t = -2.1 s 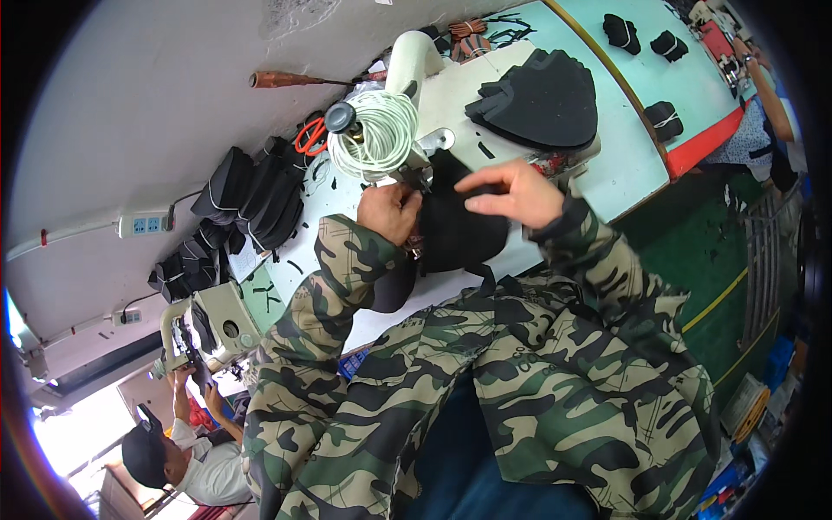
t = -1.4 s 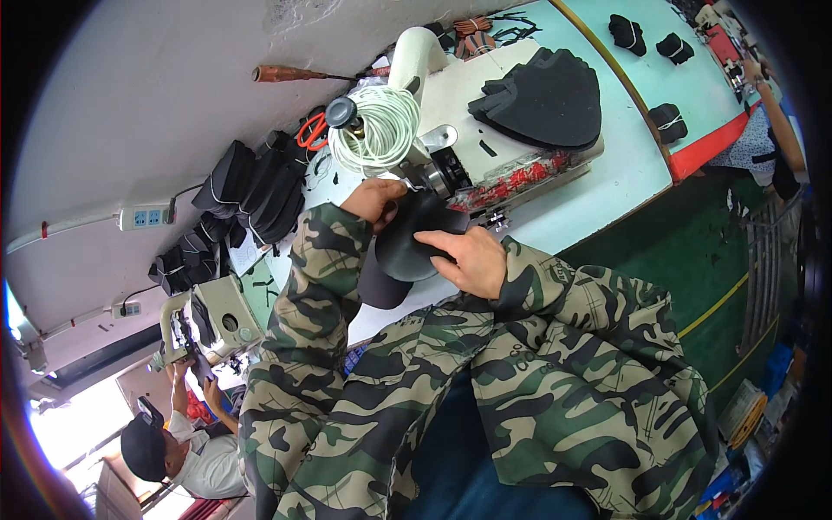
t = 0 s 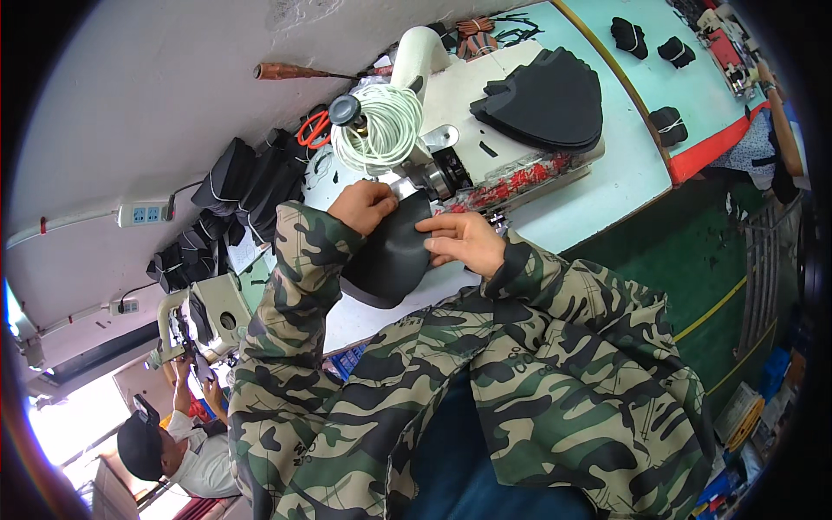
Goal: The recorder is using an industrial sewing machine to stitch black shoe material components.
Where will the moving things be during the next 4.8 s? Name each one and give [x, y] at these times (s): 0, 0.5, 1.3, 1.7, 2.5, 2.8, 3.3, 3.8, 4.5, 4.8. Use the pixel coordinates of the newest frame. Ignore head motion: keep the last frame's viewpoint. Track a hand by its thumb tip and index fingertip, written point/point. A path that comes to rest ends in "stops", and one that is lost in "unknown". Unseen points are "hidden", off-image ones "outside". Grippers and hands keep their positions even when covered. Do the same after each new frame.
black shoe material piece: [393, 253] [462, 192] [457, 200] [547, 100] [553, 100] [553, 100] [553, 100] [553, 100] hidden hidden
black shoe material piece: hidden [390, 282] [390, 282] [383, 270] [389, 255] [435, 237] [449, 235] [462, 193] [546, 102] [546, 102]
left hand: [392, 204]/[390, 204] [415, 204]/[418, 201] [413, 189]/[412, 209] [372, 252]/[364, 243] [387, 206]/[386, 206] [421, 193]/[405, 195] [403, 218]/[411, 232] [408, 190]/[408, 207] [368, 257]/[362, 250] [393, 281]/[398, 275]
right hand: [428, 244]/[418, 230] [483, 191]/[468, 176] [483, 218]/[467, 181] [558, 136]/[552, 113] [427, 239]/[418, 223] [468, 210]/[456, 197] [478, 237]/[461, 221] [498, 211]/[481, 151] [608, 386]/[628, 371] [684, 430]/[672, 451]

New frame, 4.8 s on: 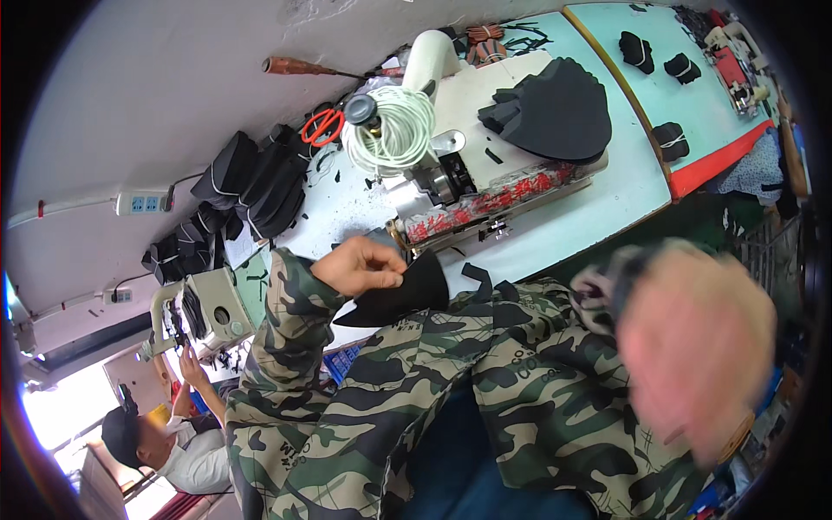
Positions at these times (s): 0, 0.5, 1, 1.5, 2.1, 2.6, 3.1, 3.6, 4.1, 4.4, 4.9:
black shoe material piece: [403, 291] [401, 263] [416, 238] [468, 206] [472, 186] [563, 106] stops
black shoe material piece: hidden hidden [383, 283] [383, 283] [383, 283] [381, 269] [417, 268] [438, 236] [457, 236] [421, 243] [606, 85]
left hand: [396, 282]/[401, 276] [400, 238]/[400, 237] [419, 194]/[414, 188] [425, 230]/[434, 246] [415, 191]/[416, 209] [371, 255]/[368, 245] [407, 243]/[401, 242] [424, 198]/[411, 195] [416, 222]/[424, 239] [412, 195]/[415, 207] [372, 233]/[365, 227]
right hand: [697, 429]/[686, 449] [450, 255]/[441, 228] [445, 251]/[432, 227] [496, 210]/[485, 190] [497, 207]/[489, 153] [550, 165]/[549, 142] [448, 254]/[438, 243] [468, 224]/[457, 211] [488, 238]/[470, 220] [447, 254]/[431, 235] [629, 114]/[627, 78]

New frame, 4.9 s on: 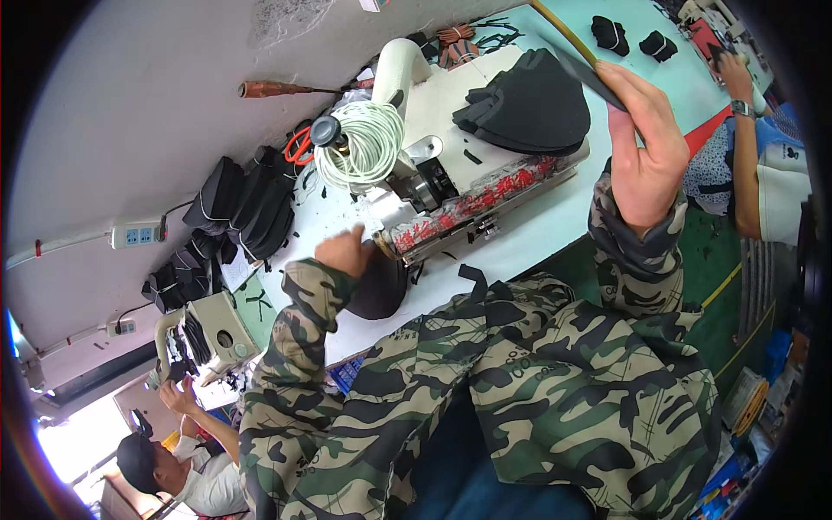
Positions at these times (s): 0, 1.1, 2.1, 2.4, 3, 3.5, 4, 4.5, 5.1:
black shoe material piece: [585, 75] [561, 105] [561, 105] [561, 105] [561, 105] hidden hidden hidden hidden
black shoe material piece: [376, 285] [392, 265] [459, 206] [439, 246] [469, 152] [559, 105] stops
black shoe material piece: hidden hidden [386, 293] [386, 293] [386, 293] [378, 277] [392, 265] [454, 228] [423, 253]
left hand: [367, 243]/[360, 237] [390, 222]/[388, 222] [405, 229]/[423, 243] [395, 222]/[408, 230] [405, 191]/[410, 211] [367, 268]/[357, 254] [384, 232]/[386, 232] [415, 207]/[408, 210] [395, 212]/[402, 224]
right hand: [613, 102]/[607, 66] [429, 258]/[418, 238] [488, 205]/[478, 180] [465, 264]/[452, 250] [517, 174]/[508, 118] [516, 185]/[510, 159] [436, 251]/[425, 235] [469, 217]/[458, 204] [451, 272]/[434, 255]

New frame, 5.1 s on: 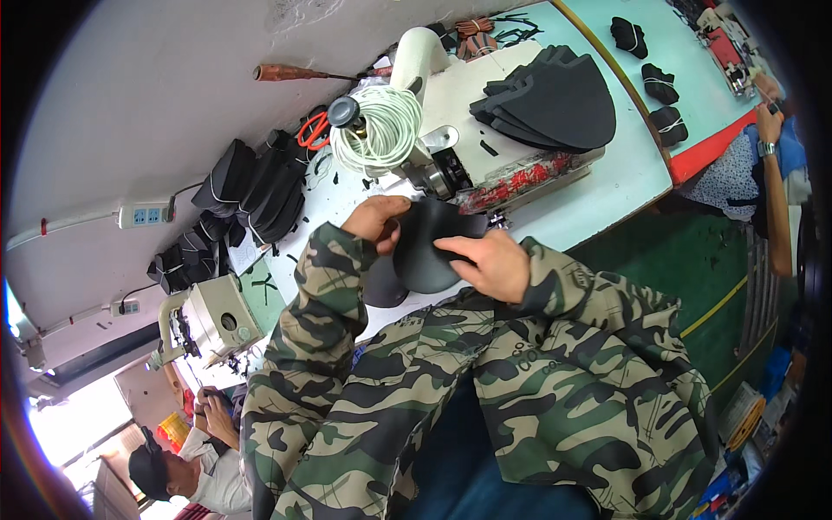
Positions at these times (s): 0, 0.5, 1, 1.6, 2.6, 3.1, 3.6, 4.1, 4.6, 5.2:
black shoe material piece: [430, 244] [471, 175] [569, 99] [569, 99] [569, 99] [569, 99] [569, 99] [569, 99] hidden hidden
black shoe material piece: [382, 285] [382, 285] [384, 269] [404, 261] [449, 225] [456, 224] [463, 224] [456, 211] [571, 79] [572, 96]
black shoe material piece: hidden hidden hidden hidden [396, 289] [396, 289] [396, 289] [396, 289] [384, 269] [418, 267]
left hand: [403, 202]/[410, 215] [413, 189]/[412, 212] [379, 258]/[369, 240] [397, 224]/[397, 225] [422, 193]/[413, 197] [419, 192]/[412, 190] [413, 223]/[425, 241] [422, 184]/[417, 208] [377, 259]/[374, 240] [409, 245]/[403, 249]
right hand: [458, 264]/[442, 247] [509, 189]/[508, 115] [514, 186]/[509, 165] [438, 246]/[428, 227] [476, 205]/[471, 191] [470, 204]/[461, 192] [497, 209]/[483, 195] [485, 222]/[466, 174] [579, 124]/[572, 98] [457, 264]/[444, 251]

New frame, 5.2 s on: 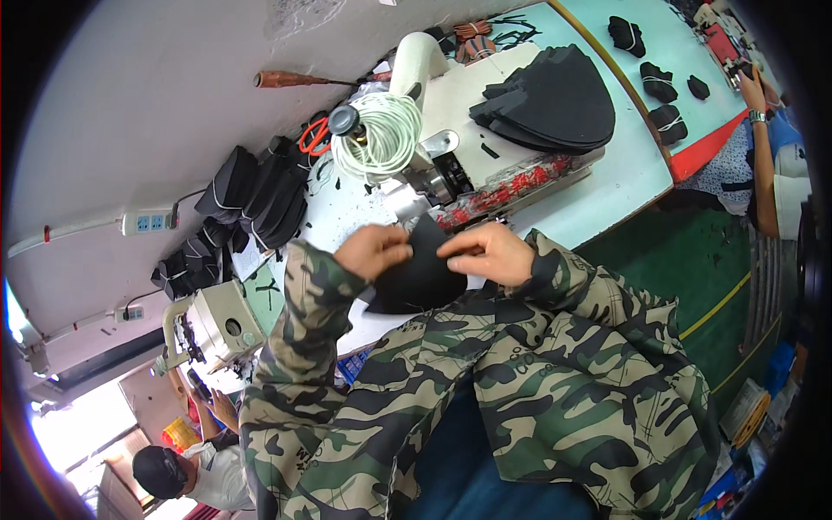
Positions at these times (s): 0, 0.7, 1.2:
black shoe material piece: [417, 272] [417, 242] [465, 203]
left hand: [407, 250]/[403, 255] [414, 197]/[400, 200] [418, 231]/[437, 246]
right hand: [456, 267]/[442, 255] [441, 268]/[427, 244] [494, 197]/[483, 172]

